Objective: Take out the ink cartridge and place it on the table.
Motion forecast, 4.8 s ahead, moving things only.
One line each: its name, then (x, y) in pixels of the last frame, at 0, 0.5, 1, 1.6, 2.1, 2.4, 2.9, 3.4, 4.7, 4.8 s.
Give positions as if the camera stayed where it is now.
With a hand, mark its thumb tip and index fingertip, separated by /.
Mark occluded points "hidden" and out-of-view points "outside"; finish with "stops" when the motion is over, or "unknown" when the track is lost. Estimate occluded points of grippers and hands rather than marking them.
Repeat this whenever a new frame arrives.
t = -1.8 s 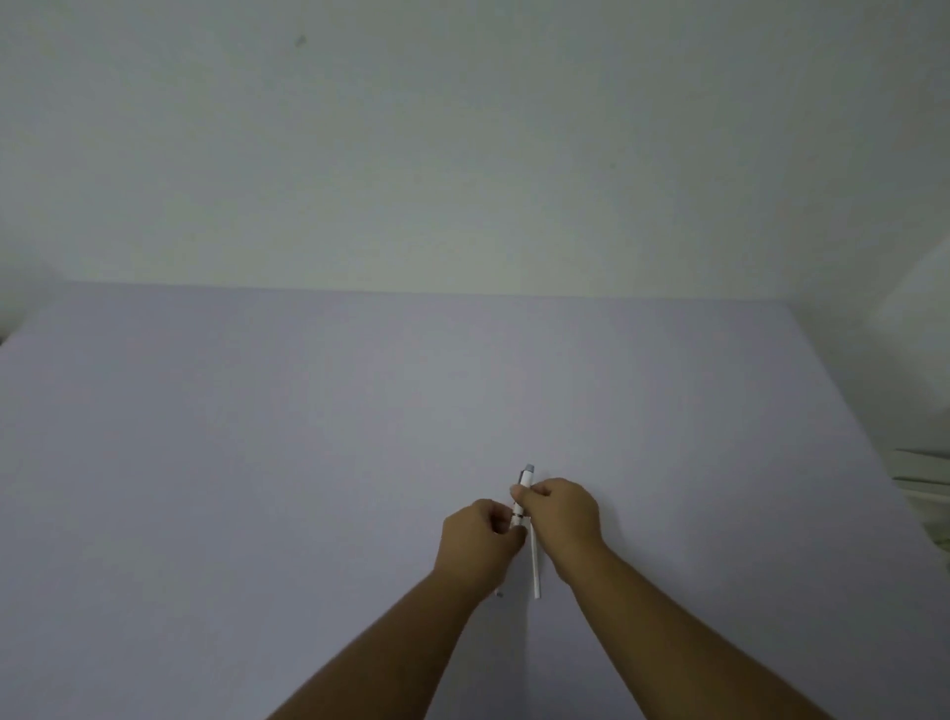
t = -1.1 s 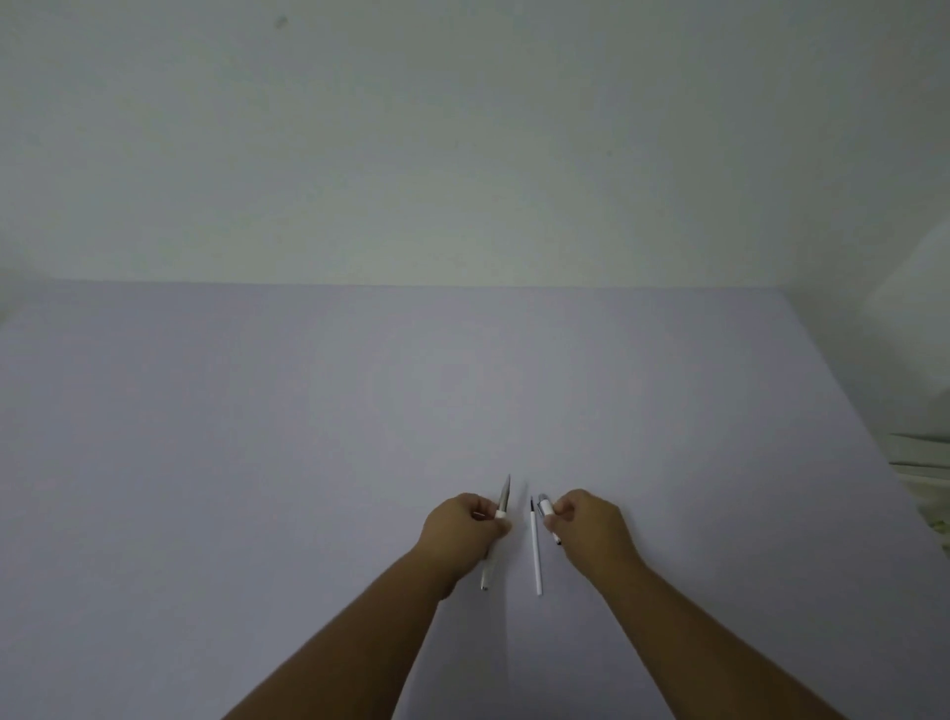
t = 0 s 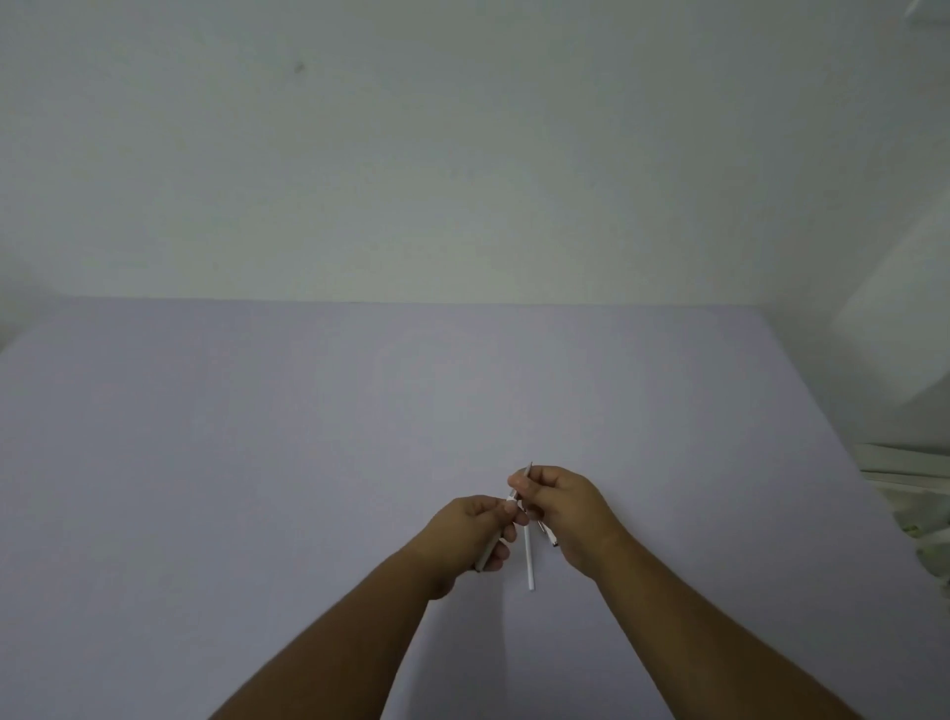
white pen barrel: (493, 542) (500, 516) (498, 506) (500, 505) (500, 505) (500, 506) (502, 508) (496, 506) (500, 519) (500, 520)
silver pen grip section: (522, 482) (526, 477) (522, 471) (524, 471) (526, 471) (525, 469) (536, 460) (571, 438) (564, 513) (564, 514)
left hand: (515, 498)/(527, 524) (510, 486)/(524, 514) (505, 481)/(517, 507) (506, 480)/(520, 506) (507, 478)/(521, 504) (505, 478)/(519, 502) (508, 483)/(525, 508) (503, 490)/(515, 495) (505, 505)/(517, 510) (505, 505)/(517, 510)
right hand: (512, 478)/(508, 491) (511, 470)/(511, 484) (510, 475)/(504, 468) (515, 469)/(508, 458) (510, 462)/(510, 467) (511, 464)/(510, 459) (534, 466)/(532, 441) (562, 441)/(570, 431) (580, 514)/(570, 503) (580, 513)/(571, 503)

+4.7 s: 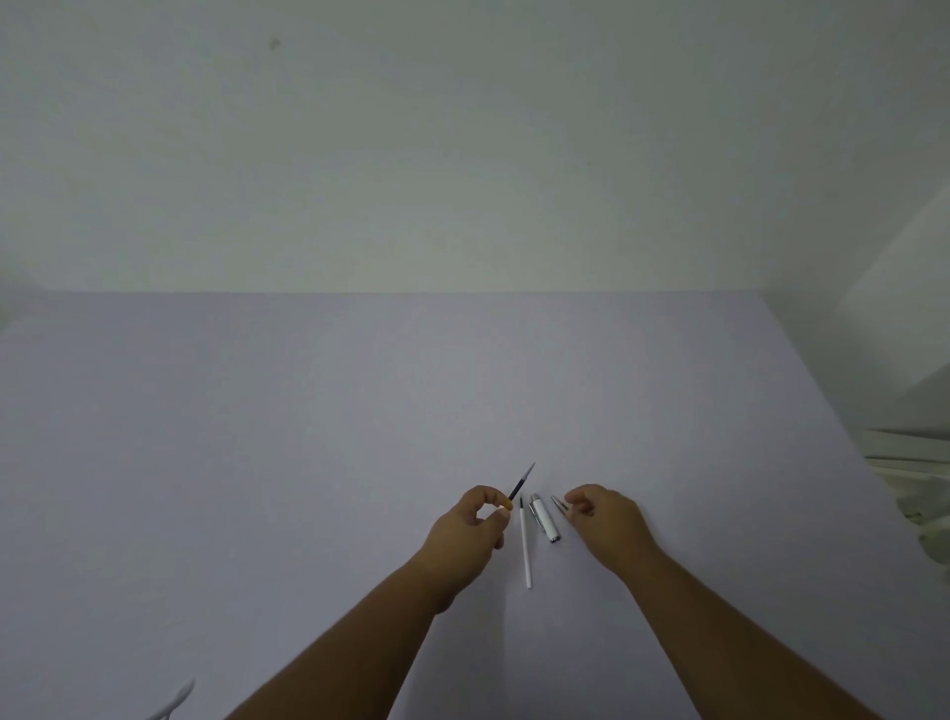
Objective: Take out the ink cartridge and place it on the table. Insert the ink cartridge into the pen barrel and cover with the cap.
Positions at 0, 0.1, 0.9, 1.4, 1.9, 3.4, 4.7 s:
white pen barrel: (496, 518) (496, 519) (509, 514) (492, 515) (487, 516) (482, 520) (478, 531)
silver pen grip section: (563, 508) (563, 509) (564, 512) (564, 512) (564, 512) hidden (552, 463)
clear ink cartridge with dark ink: (514, 493) (514, 494) (544, 474) (583, 535) (585, 536) hidden hidden
white ink cartridge: (525, 543) (525, 543) (525, 543) (525, 543) (525, 543) (526, 477) (492, 504)
left hand: (501, 503)/(514, 508) (501, 503)/(514, 508) (513, 498)/(524, 503) (497, 496)/(503, 499) (493, 502)/(497, 509) stops
right hand: (579, 508)/(569, 498) (579, 508)/(570, 497) (553, 463)/(545, 468) (586, 517)/(602, 527) (587, 507)/(604, 525) (528, 473)/(521, 480) (553, 464)/(553, 470)

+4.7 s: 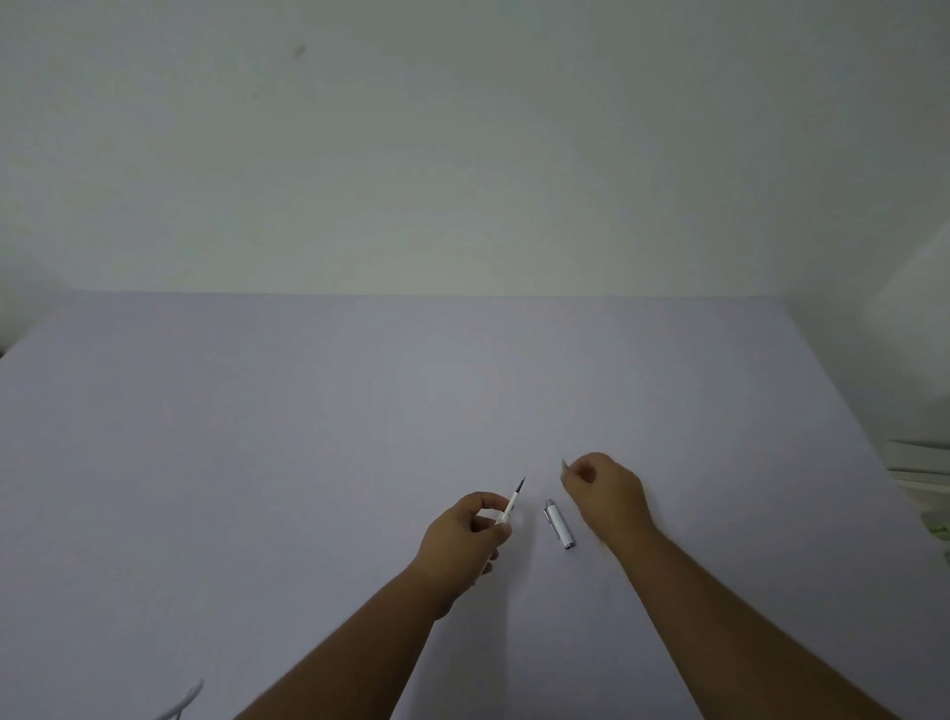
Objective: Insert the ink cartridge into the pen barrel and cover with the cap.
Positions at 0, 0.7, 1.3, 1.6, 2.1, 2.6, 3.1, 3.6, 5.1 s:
white pen barrel: (493, 536) (509, 528) (512, 521) (510, 518) (503, 518) (510, 522) (510, 524) (514, 536) (497, 547)
white pen cap with clip: (560, 524) (560, 524) (560, 524) (560, 524) (560, 524) (560, 524) (560, 524) (560, 524) (540, 484)
silver pen grip section: (567, 469) (548, 464) (541, 477) (538, 475) (528, 472) (534, 482) (537, 479) (538, 480) (505, 490)
left hand: (505, 520)/(512, 509) (520, 517)/(527, 503) (525, 502)/(521, 503) (522, 501)/(516, 500) (518, 500)/(510, 497) (523, 507)/(517, 503) (528, 507)/(520, 504) (535, 508)/(524, 505) (509, 527)/(512, 521)
right hand: (569, 470)/(568, 476) (557, 453)/(556, 448) (519, 467)/(543, 486) (521, 464)/(535, 485) (521, 458)/(517, 463) (520, 459)/(530, 484) (520, 465)/(533, 486) (523, 459)/(532, 486) (541, 461)/(540, 494)

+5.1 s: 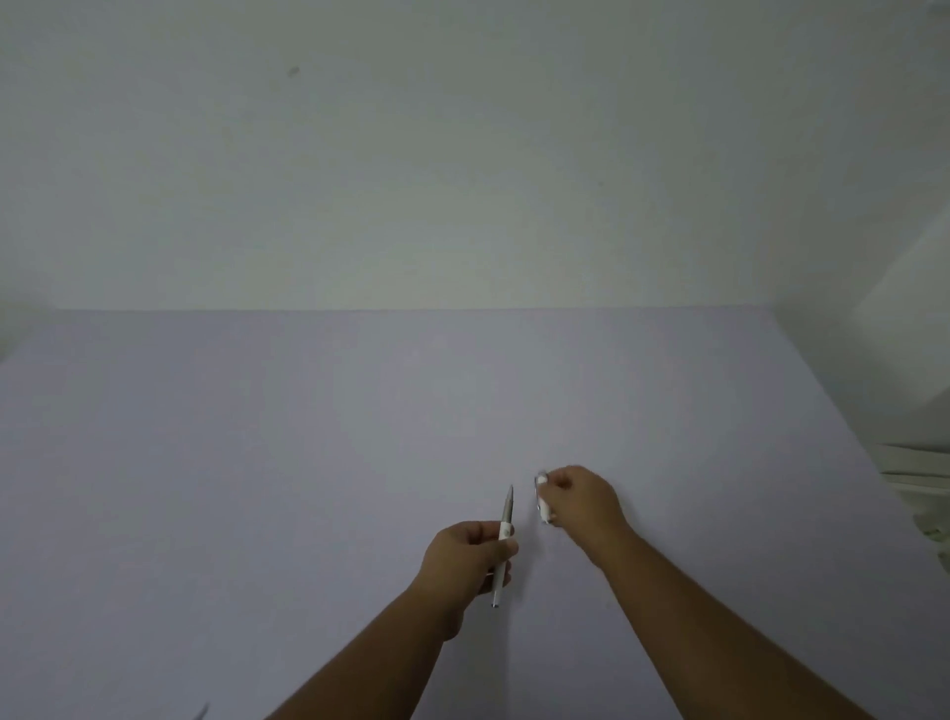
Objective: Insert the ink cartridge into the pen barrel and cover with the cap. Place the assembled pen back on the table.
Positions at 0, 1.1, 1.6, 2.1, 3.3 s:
white pen barrel: (502, 564) (515, 559) (516, 565) (520, 572) (522, 575)
white pen cap with clip: (543, 499) (526, 487) (523, 494) (517, 509) (514, 514)
clear ink cartridge with dark ink: hidden hidden (609, 576) (592, 560) (555, 553)
right hand: (543, 475)/(544, 508) (525, 477)/(518, 476) (536, 479)/(530, 474) (596, 549)/(594, 546) (548, 542)/(554, 552)

